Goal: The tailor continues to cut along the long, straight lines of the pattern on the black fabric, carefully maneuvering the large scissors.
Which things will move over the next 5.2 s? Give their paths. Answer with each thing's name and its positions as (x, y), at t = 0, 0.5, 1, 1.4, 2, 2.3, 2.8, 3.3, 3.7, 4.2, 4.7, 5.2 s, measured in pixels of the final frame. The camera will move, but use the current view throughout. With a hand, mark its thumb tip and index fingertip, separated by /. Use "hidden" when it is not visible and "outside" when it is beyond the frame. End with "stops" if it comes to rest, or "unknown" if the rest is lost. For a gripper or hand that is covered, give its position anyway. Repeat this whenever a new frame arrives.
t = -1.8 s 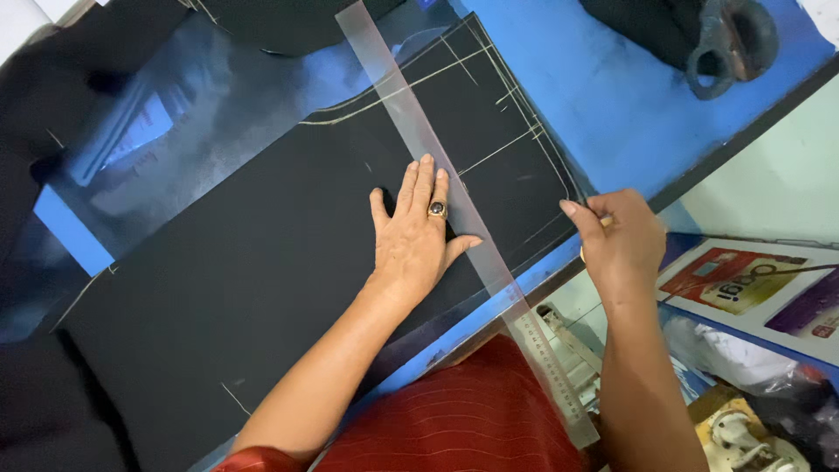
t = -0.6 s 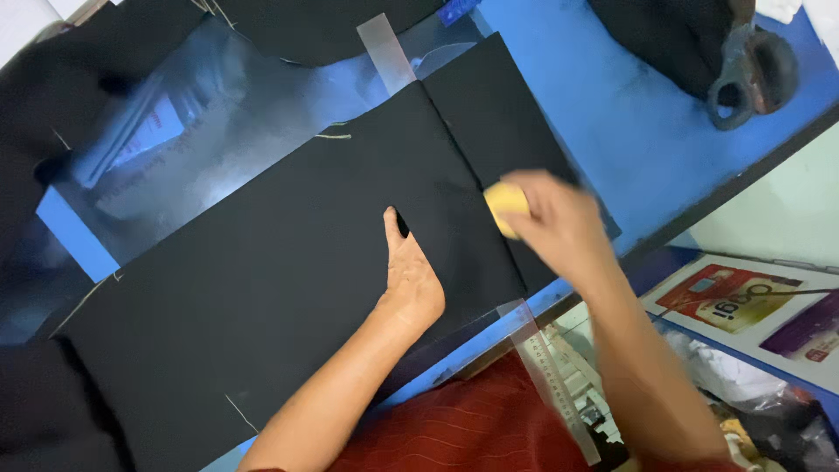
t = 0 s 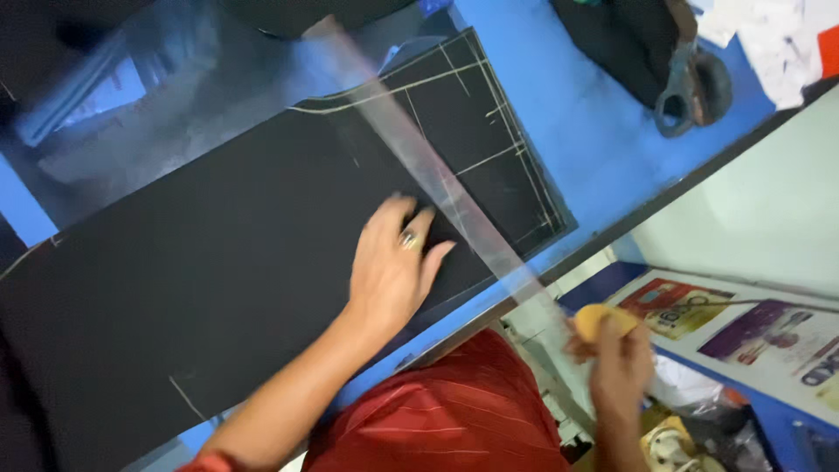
long clear ruler: (452, 203) (409, 236) (406, 225) (405, 223) (407, 223) (403, 221) (394, 230) (404, 224) (402, 222) (574, 164) (569, 159) (408, 222)
yellow tailor's chalk: (604, 321) (541, 149) (554, 121) (557, 121) (556, 121) (535, 116) (419, 185) (542, 123) (430, 69) (448, 145) (426, 170) (535, 94)
chalk-marked black trouser panel: (223, 256) (290, 332) (290, 332) (290, 332) (290, 332) (290, 332) (290, 332) (290, 332) (300, 339) (341, 332) (341, 332) (350, 320)
left hand: (449, 252)/(432, 220) (513, 243)/(485, 232) (502, 191)/(438, 206) (517, 185)/(445, 199) (519, 182)/(440, 204) (520, 181)/(438, 205) (522, 183)/(438, 204) (516, 180)/(437, 205) (513, 181)/(435, 205) (453, 172)/(455, 173) (461, 225)/(447, 222) (503, 195)/(465, 150)
right hand: (608, 323)/(603, 319) (545, 145)/(549, 152) (564, 110)/(565, 119) (560, 117)/(560, 124) (560, 114)/(561, 125) (538, 113)/(546, 115) (427, 191)/(406, 179) (552, 123)/(524, 109) (442, 72)/(430, 56) (464, 152)/(457, 152) (438, 174)/(413, 162) (550, 100)/(531, 91)

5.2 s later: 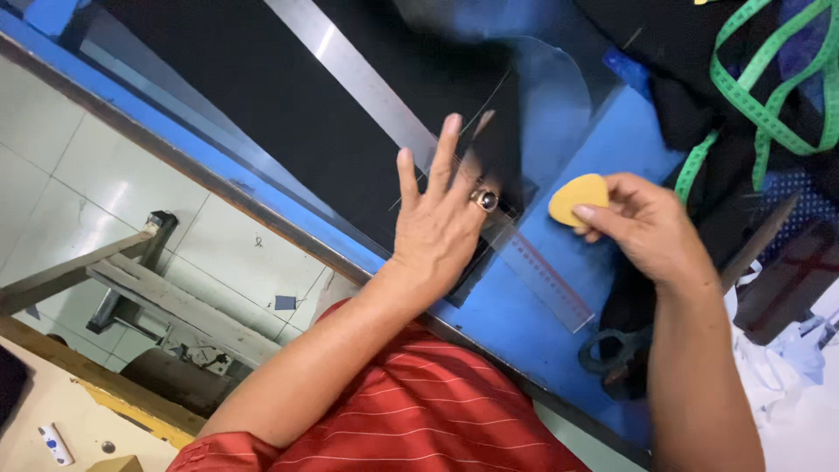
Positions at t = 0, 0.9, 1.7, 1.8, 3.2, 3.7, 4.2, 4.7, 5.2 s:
long clear ruler: (400, 125) (380, 124) (373, 114) (376, 113) (542, 237) (381, 111) (414, 166) (445, 205) (468, 141)
yellow tailor's chalk: (578, 201) (565, 189) (512, 167) (559, 201) (487, 138) (576, 185) (576, 226) (499, 372) (450, 328)
chalk-marked black trouser panel: (262, 72) (231, 76) (231, 76) (231, 76) (231, 76) outside outside outside outside
left hand: (468, 217)/(497, 150) (494, 209)/(411, 131) (494, 208)/(412, 128) (494, 206)/(413, 128) (379, 181)/(398, 154) (496, 185)/(507, 133) outside outside outside
right hand: (578, 217)/(580, 196) (564, 190)/(564, 194) (510, 178)/(528, 181) (559, 203)/(574, 214) (483, 151)/(501, 157) (583, 195)/(585, 208) (567, 236)/(591, 244) (494, 374)/(503, 387) (455, 338)/(445, 336)

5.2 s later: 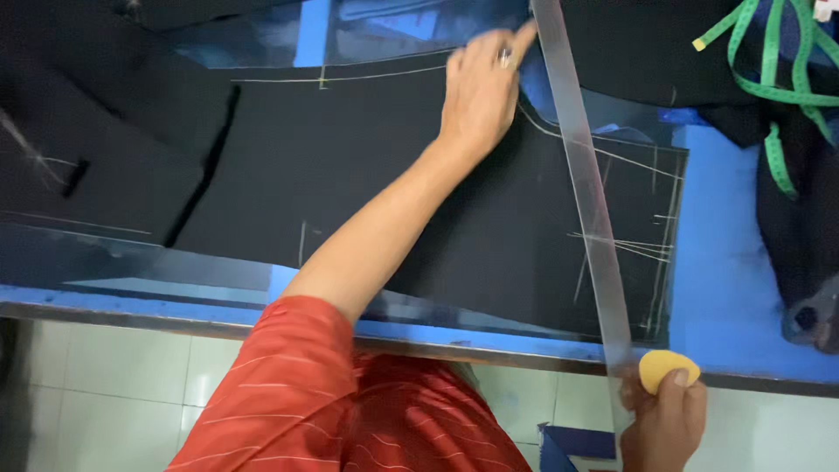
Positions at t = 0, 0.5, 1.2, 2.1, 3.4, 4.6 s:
long clear ruler: (593, 223) (384, 236) (300, 210) (300, 196) (299, 202) (275, 275)
yellow tailor's chalk: (669, 370) (439, 359) (340, 369) (569, 333) (471, 272) (354, 98)
chalk-marked black trouser panel: (328, 170) (406, 189) (406, 189) (431, 219) (433, 208) (292, 157)
left hand: (505, 83)/(529, 37) (285, 113)/(265, 72) (310, 207)/(316, 138) (303, 230)/(310, 140) (295, 234)/(313, 145) (290, 149)/(326, 145)
right hand: (684, 376)/(666, 379) (447, 367)/(438, 365) (345, 376)/(340, 381) (597, 278)/(595, 285) (470, 214)/(494, 230) (349, 99)/(374, 85)

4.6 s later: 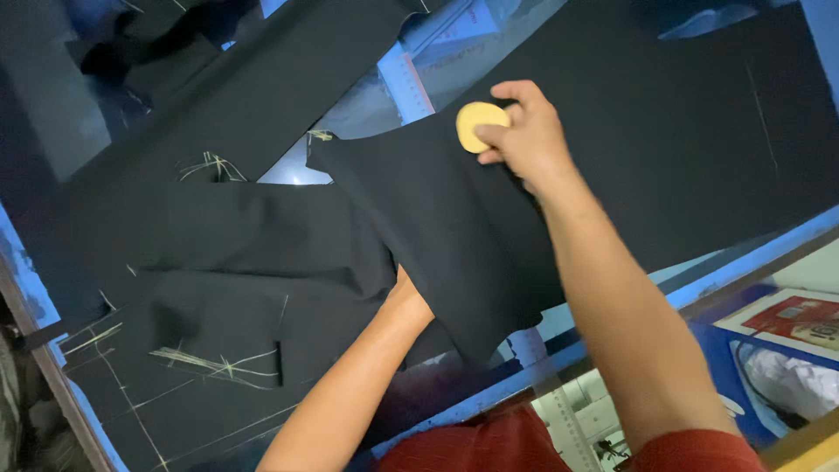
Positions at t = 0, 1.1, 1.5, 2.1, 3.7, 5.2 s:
long clear ruler: (527, 344) (531, 355) (493, 263) outside outside outside
yellow tailor's chalk: (481, 126) (605, 363) (624, 424) outside hidden outside
chalk-marked black trouser panel: (505, 223) (505, 223) (611, 216) (608, 168) (624, 174) (545, 164)
left hand: (455, 215)/(470, 190) (468, 224)/(479, 206) (552, 243)/(566, 197) (576, 191)/(535, 155) (587, 196)/(572, 176) (690, 125)/(684, 98)
right hand: (481, 131)/(494, 101) (593, 359)/(592, 343) (627, 401)/(612, 402) outside outside (814, 131)/(824, 134)

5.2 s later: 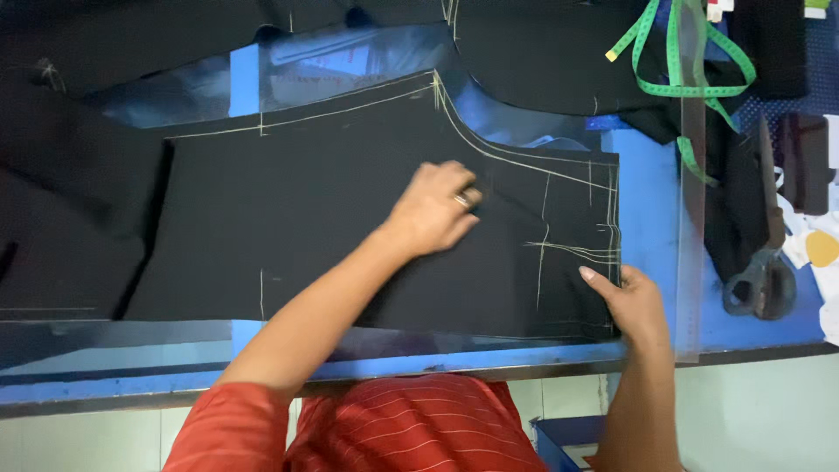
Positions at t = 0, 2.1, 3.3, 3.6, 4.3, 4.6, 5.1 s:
chalk-marked black trouser panel: (341, 203) (375, 226) (377, 248) (384, 245) (344, 249) (339, 245) (362, 221)
long black fabric remnant: (531, 52) outside (535, 42) stops
left hand: (476, 224)/(478, 199) outside (151, 318)/(139, 316) (223, 284)/(204, 279) (261, 265)/(233, 258) (255, 266)/(240, 262) (340, 262)/(340, 257)
right hand: (582, 275)/(596, 282) (612, 156)/(623, 182) (495, 243)/(530, 216) (496, 245)/(519, 236) (400, 249)/(406, 210) (389, 224)/(414, 212) (362, 219)/(359, 210)

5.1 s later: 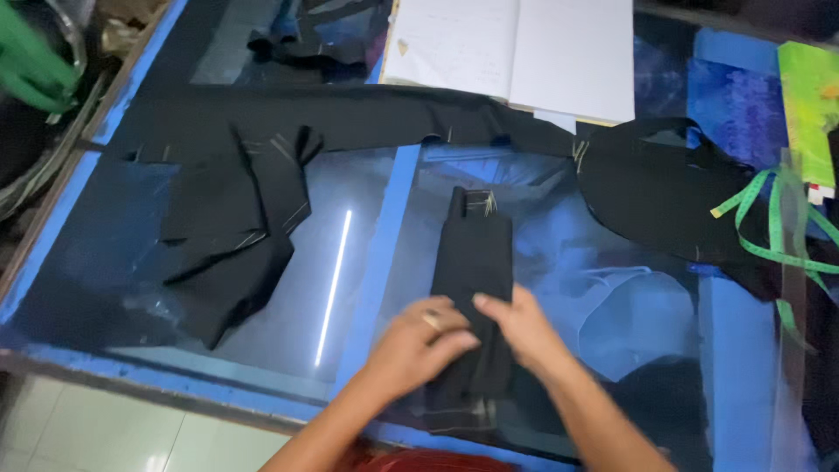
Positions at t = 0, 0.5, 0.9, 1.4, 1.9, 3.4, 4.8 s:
chalk-marked black trouser panel: (472, 302) (516, 62) stops
large tailor's scissors: outside outside outside outside (831, 413) (522, 395) outside
long black fabric remnant: (649, 190) (649, 190) (645, 202) (589, 257) (577, 252) (517, 287) (534, 287)
left hand: (469, 338)/(464, 333) (413, 254)/(410, 245) (457, 239)/(458, 229) (550, 315)/(567, 292) (551, 319)/(558, 280) (572, 310)/(576, 311) (649, 324)/(674, 308)
right hand: (478, 301)/(474, 292) (524, 115)/(520, 115) (565, 225)/(567, 210) (467, 347)/(465, 336) outside (522, 443)/(522, 421) outside

